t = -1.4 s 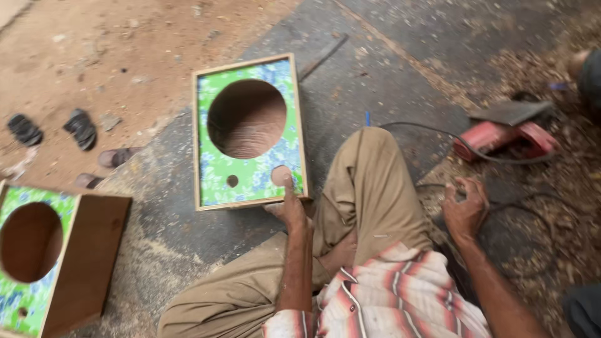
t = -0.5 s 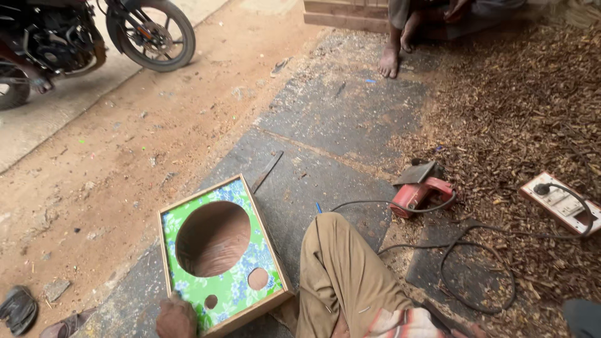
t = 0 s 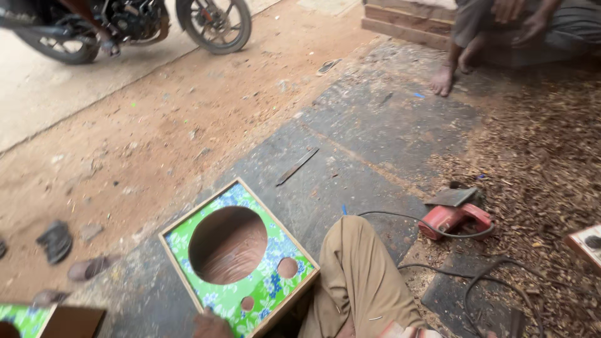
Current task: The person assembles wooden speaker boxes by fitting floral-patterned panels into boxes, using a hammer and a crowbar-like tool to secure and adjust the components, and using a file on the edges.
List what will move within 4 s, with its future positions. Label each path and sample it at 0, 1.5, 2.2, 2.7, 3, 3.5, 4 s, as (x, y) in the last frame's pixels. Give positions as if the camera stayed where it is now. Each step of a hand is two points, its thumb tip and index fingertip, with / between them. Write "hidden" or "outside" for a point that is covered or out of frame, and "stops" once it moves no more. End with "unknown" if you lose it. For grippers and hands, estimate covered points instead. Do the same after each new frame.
wooden speaker box with green floral panel: (239, 261) (261, 265) stops
claw hammer: (516, 323) (226, 248) (283, 216) (329, 223) (331, 225) (335, 222) (326, 223)
left hand: (210, 309)/(204, 319) (268, 288)/(251, 302) (262, 284)/(247, 302) (240, 283)/(227, 278) (211, 295)/(201, 301) (212, 293)/(219, 298) (210, 293)/(216, 300)
right hand: (415, 283)/(428, 277) (237, 257)/(242, 252) (277, 220)/(280, 220) (325, 222)/(329, 228) (327, 223)/(336, 215) (328, 229)/(340, 213) (320, 231)/(333, 220)

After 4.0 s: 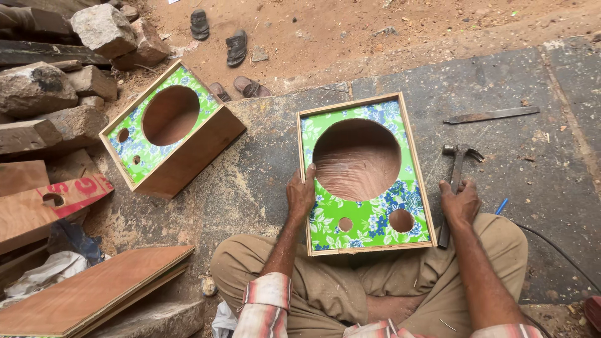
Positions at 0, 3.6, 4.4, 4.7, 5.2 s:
wooden speaker box with green floral panel: (364, 176) (373, 155) stops
claw hammer: (454, 183) hidden (502, 285) (503, 276) (513, 260)
left hand: (310, 166)/(309, 174) outside (346, 174)/(347, 169) (355, 152)/(360, 147) (427, 147)/(433, 116)

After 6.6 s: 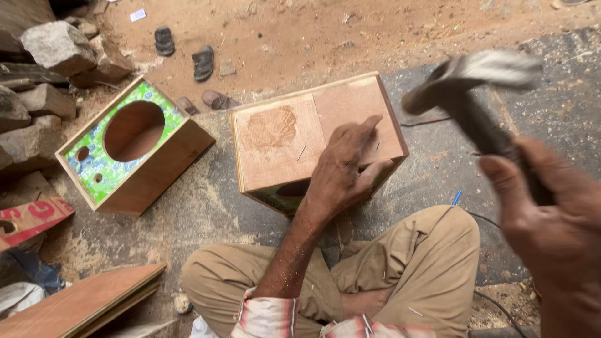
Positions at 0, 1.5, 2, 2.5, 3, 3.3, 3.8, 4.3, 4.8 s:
claw hammer: (488, 131) (460, 166) (428, 292) (421, 283) (422, 286) (423, 287) (418, 289) (455, 188) (455, 144)
small steel nail: (301, 152) (301, 152) (301, 152) (301, 152) (324, 150) (338, 149) (364, 147) (369, 149) (371, 152)
left hand: (381, 162)/(374, 121) (369, 178)/(370, 157) (362, 176)/(370, 168) (362, 184)/(361, 173) (308, 159)/(300, 148) (300, 158)/(295, 154) (358, 151)/(361, 130) (361, 151)/(358, 132) (363, 152)/(361, 135)
right hand: (487, 172)/(500, 159) (466, 200)/(473, 189) (435, 309)/(437, 311) (432, 312)/(429, 300) (432, 305)/(432, 316) (431, 304)/(431, 315) (420, 310)/(426, 317) (462, 225)/(466, 210) (454, 187)/(467, 177)

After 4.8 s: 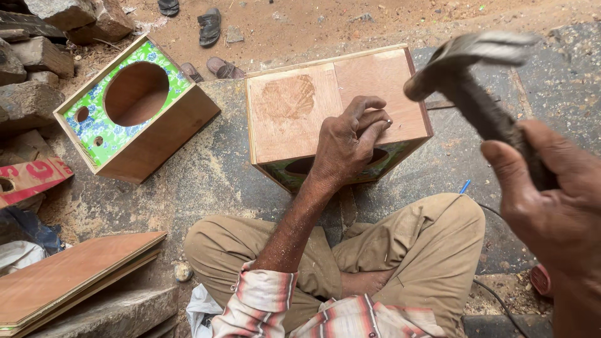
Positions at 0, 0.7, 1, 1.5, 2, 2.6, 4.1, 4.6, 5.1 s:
wooden speaker box with green floral panel: (338, 116) (338, 116) (338, 116) (338, 116) (338, 116) (338, 116) (358, 125) (340, 159) (343, 123)
claw hammer: (484, 113) (470, 192) (457, 188) (494, 118) (470, 141) (440, 91) (477, 47) (469, 58) (513, 27)
left hand: (380, 121)/(379, 103) (379, 151)/(371, 100) (380, 149)/(370, 100) (385, 143)/(370, 101) (388, 135)/(370, 98) (354, 122)/(369, 92) (423, 41)/(410, 57) (405, 80)/(396, 91) (391, 88)/(399, 68)
right hand: (479, 158)/(492, 149) (480, 213)/(495, 190) (471, 202)/(477, 179) (510, 148)/(522, 123) (441, 125)/(469, 109) (479, 53)/(499, 104) outside outside outside

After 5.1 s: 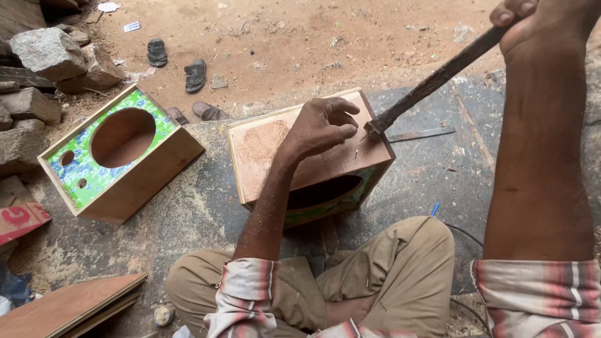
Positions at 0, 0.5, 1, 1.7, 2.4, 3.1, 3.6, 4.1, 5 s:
claw hammer: (437, 80) (443, 111) (467, 277) (443, 294) (421, 213) (438, 200) (411, 159) (426, 136) (416, 246)
small steel nail: hidden (358, 142) hidden hidden (298, 165) (298, 165) (298, 165) (298, 165) hidden
left hand: (350, 126)/(355, 111) (345, 140)/(359, 137) (311, 167)/(311, 151) (351, 178)/(338, 141) (346, 172)/(339, 143) (351, 176)/(340, 141) (353, 175)/(339, 141) (353, 176)/(340, 143) (325, 165)/(321, 141)
right hand: outside (575, 49)/(553, 87) (576, 283)/(553, 288) (455, 300)/(457, 314) (432, 224)/(436, 203) (452, 224)/(454, 201) (414, 183)/(426, 167) (421, 172)/(434, 161) (427, 271)/(430, 274)

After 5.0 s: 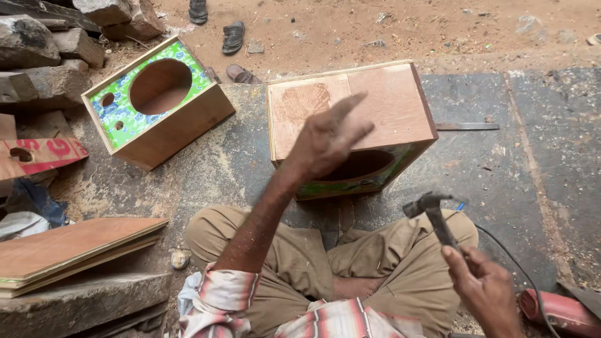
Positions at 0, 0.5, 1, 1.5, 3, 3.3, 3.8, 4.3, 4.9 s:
claw hammer: (441, 228) (402, 276) (402, 277) (407, 218) (399, 152) (388, 185) (395, 282) (345, 211) (386, 292)
small steel nail: hidden hidden (338, 123) (336, 125) hidden (328, 116) (281, 94) hidden hidden
left hand: (363, 128)/(361, 101) (332, 125)/(329, 122) (328, 124)/(327, 119) (326, 126)/(323, 121) (327, 119)/(322, 117) (321, 116)/(318, 117) (278, 103)/(271, 102) (275, 88)/(281, 83) (268, 93)/(268, 87)
right hand: (449, 255)/(450, 259) (414, 309)/(402, 293) (414, 308)/(405, 294) (411, 244)/(416, 225) (378, 149)/(388, 130) (392, 205)/(394, 189) (399, 301)/(404, 300) (327, 220)/(327, 199) (381, 288)/(385, 290)

